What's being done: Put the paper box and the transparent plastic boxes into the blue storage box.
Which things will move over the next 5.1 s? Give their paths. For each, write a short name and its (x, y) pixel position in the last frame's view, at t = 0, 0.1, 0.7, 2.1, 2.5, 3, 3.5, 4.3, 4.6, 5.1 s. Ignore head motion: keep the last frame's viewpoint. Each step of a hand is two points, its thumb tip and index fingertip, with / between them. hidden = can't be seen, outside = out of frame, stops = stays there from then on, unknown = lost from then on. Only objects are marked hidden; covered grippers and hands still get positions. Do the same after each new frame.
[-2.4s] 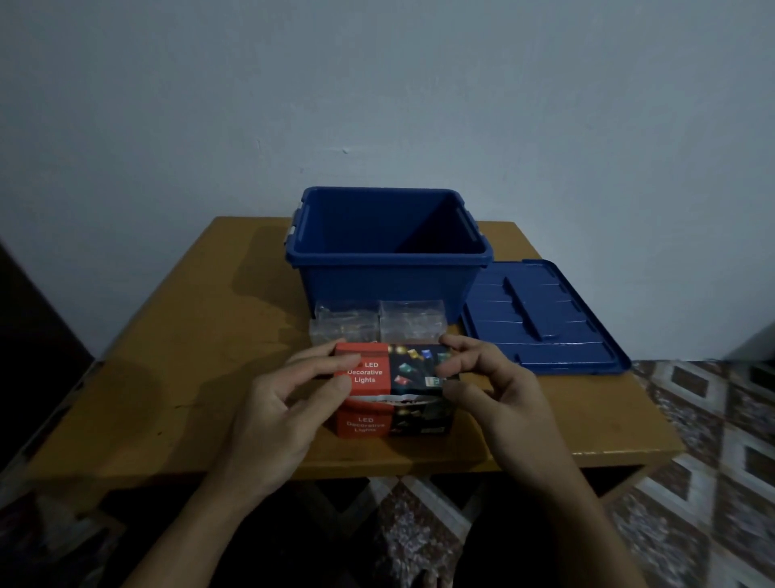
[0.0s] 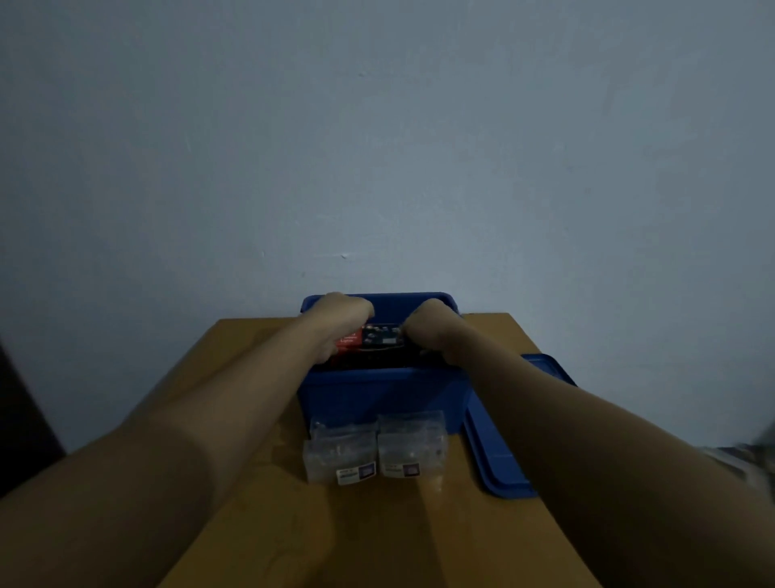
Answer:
transparent plastic box: (412, 455) (412, 455) (412, 455) (360, 488) (341, 487) (340, 485) (334, 488) (369, 522) (424, 517) (423, 506)
pair of transparent plastic boxes: (341, 452) (341, 452) (341, 452) (341, 452) (341, 452) (341, 450) (339, 451) (369, 482) (423, 477) (425, 467)
right hand: (410, 331)/(410, 332) (419, 325)/(416, 327) (458, 419)/(445, 409) (378, 491)/(385, 462) (361, 495)/(369, 439) (351, 500)/(368, 441) (342, 504)/(366, 443) (375, 530)/(399, 458) (429, 523)/(447, 456) (416, 512)/(435, 434)

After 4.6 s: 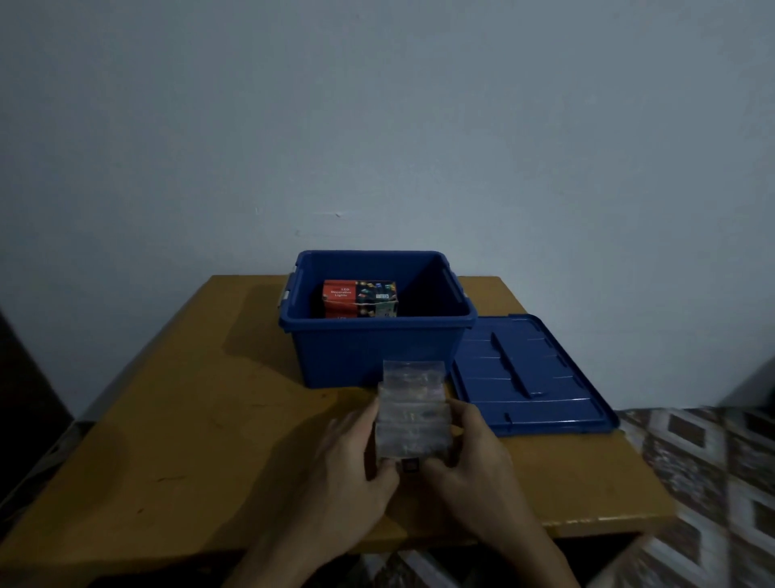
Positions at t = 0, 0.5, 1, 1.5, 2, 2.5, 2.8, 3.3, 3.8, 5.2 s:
transparent plastic box: (413, 449) (412, 439) (412, 437) (413, 441) (383, 401) (381, 407) (381, 390) (371, 223) (353, 272) hidden
pair of transparent plastic boxes: (413, 412) (414, 405) (414, 403) (409, 408) (386, 432) (383, 435) (382, 420) (374, 265) (352, 305) hidden
transparent plastic box: (414, 375) (414, 375) (416, 372) (405, 385) (385, 467) (382, 470) (381, 456) (373, 291) hidden hidden
left hand: (397, 448)/(391, 383) (403, 435)/(376, 369) (408, 436)/(387, 363) (403, 432)/(391, 392) (372, 386)/(373, 441) (362, 388)/(376, 423) (365, 371)/(377, 414) (353, 221)/(364, 252) (330, 278)/(350, 296) (332, 292)/(336, 311)
right hand: (417, 454)/(436, 398) (406, 443)/(425, 378) (401, 452)/(417, 374) (416, 438)/(411, 398) (396, 379)/(406, 446) (392, 385)/(399, 432) (392, 366)/(390, 433) (386, 216)/(379, 261) (376, 277)/(361, 303) (363, 287)/(373, 300)

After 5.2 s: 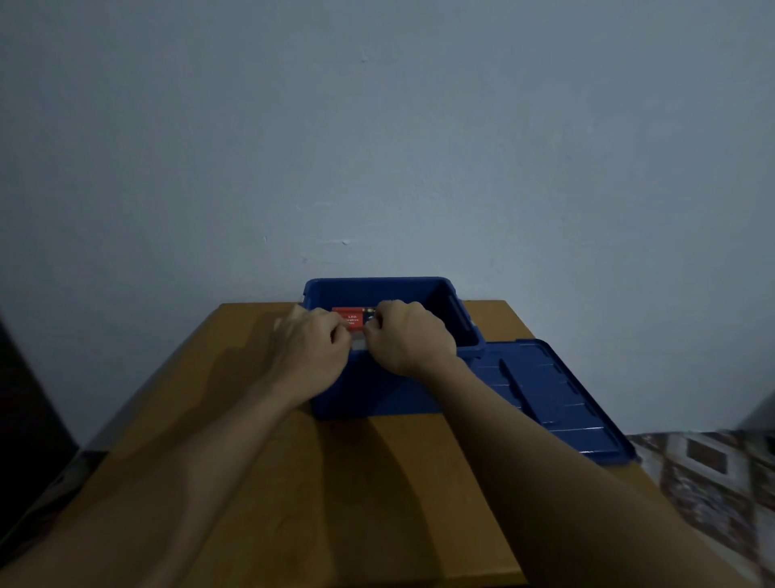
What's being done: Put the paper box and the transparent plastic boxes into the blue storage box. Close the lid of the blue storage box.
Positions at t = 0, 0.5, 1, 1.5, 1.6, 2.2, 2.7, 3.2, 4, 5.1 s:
blue storage box: (381, 348) (385, 348) (384, 361) (379, 418) (381, 430) (380, 461) (381, 463) (385, 473) stops
blue storage box lid: (542, 398) (542, 398) (542, 398) (542, 398) (542, 398) (542, 398) (542, 398) (542, 398) (588, 411) (409, 270)
left hand: (339, 323)/(343, 341) (339, 312)/(331, 314) (344, 328)/(324, 307) (330, 371)/(318, 346) (326, 382)/(319, 358) (321, 407)/(311, 379) (335, 406)/(320, 401) (521, 340)/(500, 335) (584, 443)/(546, 427) (289, 209)/(328, 228)
right hand: (370, 318)/(380, 330) (439, 317)/(446, 304) (446, 341)/(454, 324) (457, 392)/(465, 340) (463, 403)/(467, 348) (474, 431)/(470, 369) (480, 424)/(466, 374) (583, 398)/(565, 384) (631, 443)/(629, 455) (510, 315)/(489, 289)

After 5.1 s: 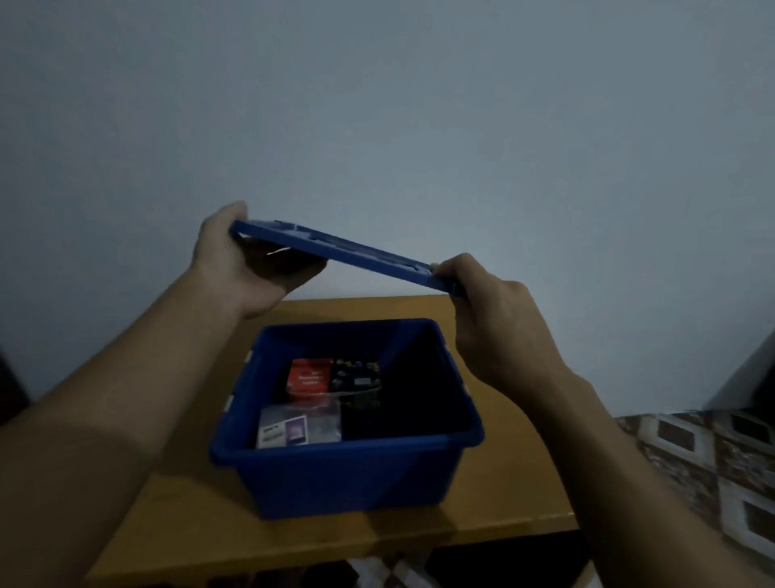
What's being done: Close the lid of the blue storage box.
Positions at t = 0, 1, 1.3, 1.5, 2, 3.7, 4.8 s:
blue storage box: (348, 424) (348, 424) (348, 424) (348, 424) (348, 424) (348, 424) (339, 474)
blue storage box lid: (348, 255) (344, 378) (339, 384) (347, 384) (351, 382) (348, 386) (341, 385)
left hand: (257, 209)/(294, 226) (244, 377)/(271, 385) (249, 370)/(254, 378) (308, 354)/(289, 312) (330, 370)/(320, 330) (264, 368)/(272, 377) (340, 386)/(314, 345)
right hand: (456, 298)/(437, 275) (457, 437)/(438, 419) (433, 409)/(434, 425) (393, 358)/(395, 343) (366, 365)/(380, 326) (428, 366)/(427, 387) (358, 388)/(373, 352)

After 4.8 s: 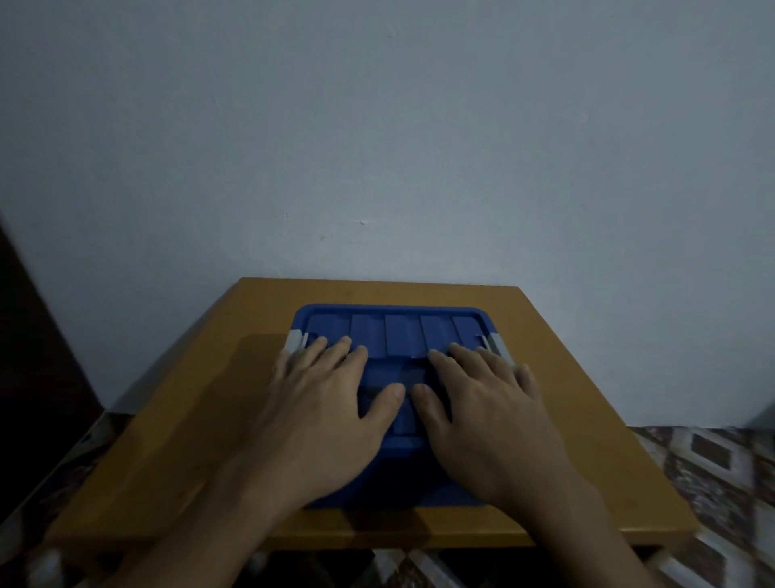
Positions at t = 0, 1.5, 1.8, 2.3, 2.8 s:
blue storage box: (395, 467) (392, 323) stops
blue storage box lid: (396, 373) (395, 272) stops
left hand: (398, 376)/(367, 330) (377, 271)/(366, 269) (377, 268)/(369, 274) (377, 272)/(369, 277) (380, 271)/(375, 276)
right hand: (417, 379)/(428, 342) (420, 277)/(427, 295) (420, 276)/(427, 293) (419, 278)/(426, 291) (419, 276)/(421, 283)

